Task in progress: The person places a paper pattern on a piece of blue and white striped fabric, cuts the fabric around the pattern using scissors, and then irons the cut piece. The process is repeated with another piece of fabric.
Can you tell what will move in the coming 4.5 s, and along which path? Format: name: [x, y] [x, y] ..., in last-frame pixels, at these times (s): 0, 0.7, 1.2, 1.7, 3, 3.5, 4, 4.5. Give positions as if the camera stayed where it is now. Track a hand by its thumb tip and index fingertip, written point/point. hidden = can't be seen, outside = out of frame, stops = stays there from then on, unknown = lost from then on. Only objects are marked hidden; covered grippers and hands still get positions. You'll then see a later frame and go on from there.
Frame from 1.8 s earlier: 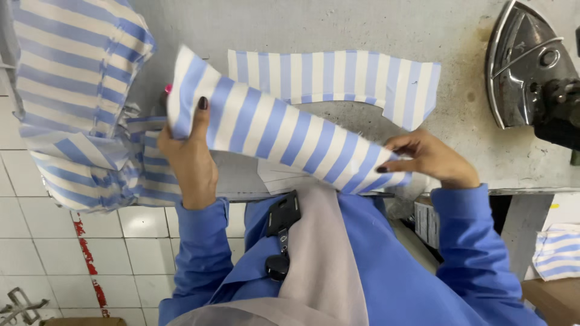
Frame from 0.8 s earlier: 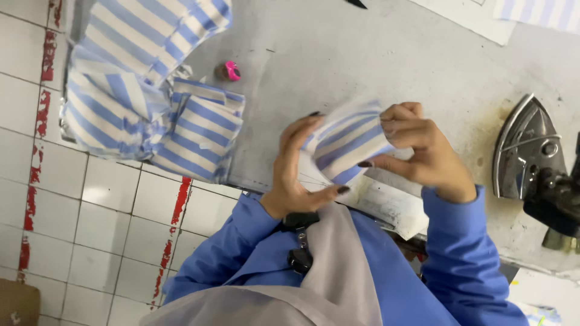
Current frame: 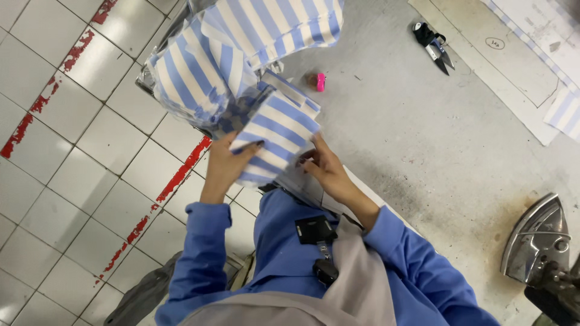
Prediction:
blue and white striped fabric piece: [275, 138] [262, 135] [245, 130] [270, 128] stops
blue and white striped fabric piece: hidden hidden hidden hidden outside outside [177, 36] [490, 153]
left hand: [259, 147]/[254, 138] [253, 134]/[236, 121] [255, 144]/[222, 99] [249, 135]/[233, 123] [276, 8]/outside outside unknown
right hand: [304, 161]/[308, 130] [283, 113]/[285, 101] [266, 148]/[254, 129] [311, 92]/[316, 84] [493, 16]/[487, 15] outside [286, 11]/outside [338, 207]/[329, 202]

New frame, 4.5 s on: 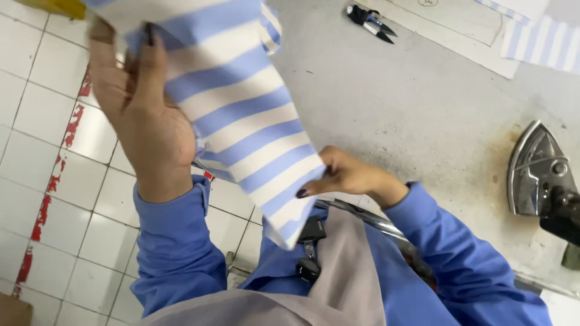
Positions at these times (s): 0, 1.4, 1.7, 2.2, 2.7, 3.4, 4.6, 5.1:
blue and white striped fabric piece: [237, 104] [402, 148] [394, 144] [393, 143] [400, 129] stops
white paper pattern with yellow tape: [358, 201] [358, 201] [358, 201] [358, 201] [358, 201] [389, 147] [381, 157] [375, 153]
left hand: [154, 38]/outside [344, 111]/[339, 109] [335, 108]/[332, 103] [327, 104]/[327, 94] [306, 161]/[299, 152] [333, 113]/[334, 106] [330, 112]/[332, 110] [336, 109]/[338, 110]
right hand: [306, 193]/[299, 191] [478, 175]/[481, 177] [475, 175]/[479, 175] [450, 171]/[478, 165] [449, 216]/[456, 215] [474, 169]/[476, 184] [466, 170]/[470, 178] [468, 175]/[477, 177]

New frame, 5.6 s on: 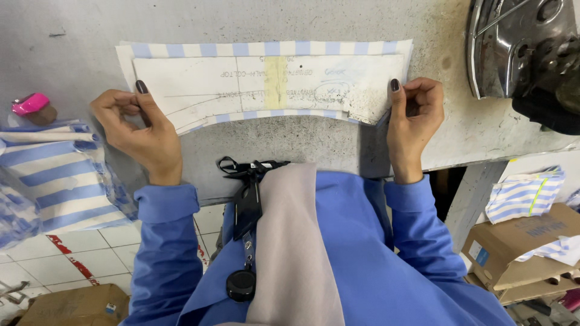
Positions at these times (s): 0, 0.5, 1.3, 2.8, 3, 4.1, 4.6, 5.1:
left hand: [136, 91]/[134, 102] [130, 90]/[128, 100] [130, 89]/[120, 94] [136, 86]/[117, 96] [139, 89]/[119, 97] [146, 87]/[131, 88] [146, 83]/[132, 87] [142, 91]/[129, 89]
right hand: [397, 82]/[405, 89] [391, 84]/[400, 92] [387, 85]/[394, 77] [366, 99]/[374, 76] [366, 100]/[373, 76] [369, 100]/[376, 78] [409, 81]/[425, 72] [364, 38]/[392, 38]

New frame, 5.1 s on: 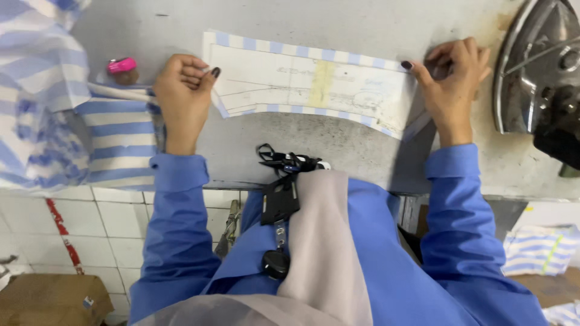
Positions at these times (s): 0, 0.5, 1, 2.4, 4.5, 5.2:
black thread snips with cord loop: [295, 163] [287, 158] [337, 146] [366, 156] hidden [367, 161]
left hand: [211, 72]/[202, 67] [200, 74]/[197, 70] [194, 77]/[191, 73] [353, 131]/[371, 119] [385, 79]/[394, 65] [369, 149]/[368, 142]
right hand: [406, 60]/[432, 63] [288, 165]/[290, 139] [334, 147]/[338, 136] [384, 148]/[356, 161] unknown

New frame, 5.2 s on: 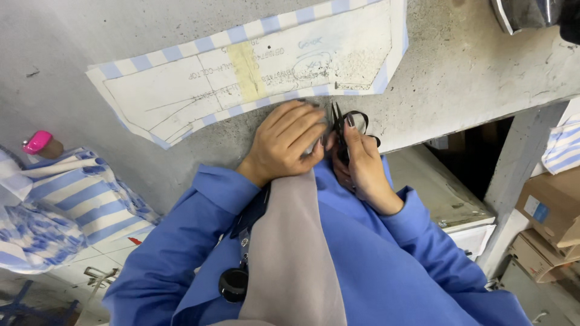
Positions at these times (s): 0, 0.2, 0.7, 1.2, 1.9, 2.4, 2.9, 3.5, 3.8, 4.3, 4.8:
black thread snips with cord loop: [341, 134] [334, 126] [333, 117] [332, 113] [353, 127] [248, 159] [216, 148] [216, 143] [217, 141] [247, 163] [258, 176]
left hand: [326, 138]/[324, 126] [320, 125]/[319, 120] [317, 121]/[315, 121] [317, 122]/[315, 121] [315, 140]/[321, 126] [187, 163]/[175, 141] [190, 163]/[178, 137] [188, 159]/[180, 136] [190, 159]/[182, 135] [173, 148]/[175, 132] [263, 123]/[261, 108]
right hand: [350, 124]/[327, 148] [342, 117]/[327, 146] [337, 111]/[328, 143] [334, 106]/[327, 142] [359, 123]/[339, 149] [251, 150]/[247, 180] [217, 144]/[216, 174] [216, 140]/[219, 170] [214, 139]/[217, 168] [234, 172]/[243, 150] [311, 103]/[311, 102]

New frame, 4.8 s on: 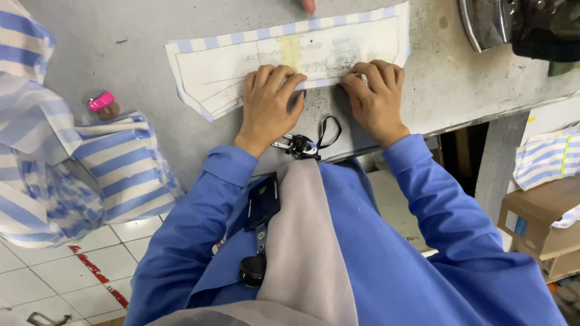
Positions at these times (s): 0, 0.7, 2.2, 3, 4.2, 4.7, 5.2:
metal steam iron: [498, 22] [498, 22] [380, 78] [387, 77] [342, 95] [323, 82] [300, 96]
left hand: [302, 94]/[302, 80] [323, 75]/[319, 77] [308, 70]/[306, 66] [288, 83]/[280, 78] [264, 87]/[262, 89] [244, 96]/[241, 99] [232, 93]/[226, 91]
right hand: [343, 78]/[344, 77] [343, 75]/[347, 71] [368, 116]/[376, 89] [386, 105]/[398, 89] [334, 130]/[345, 106] [309, 115]/[326, 88] [291, 131]/[304, 105]

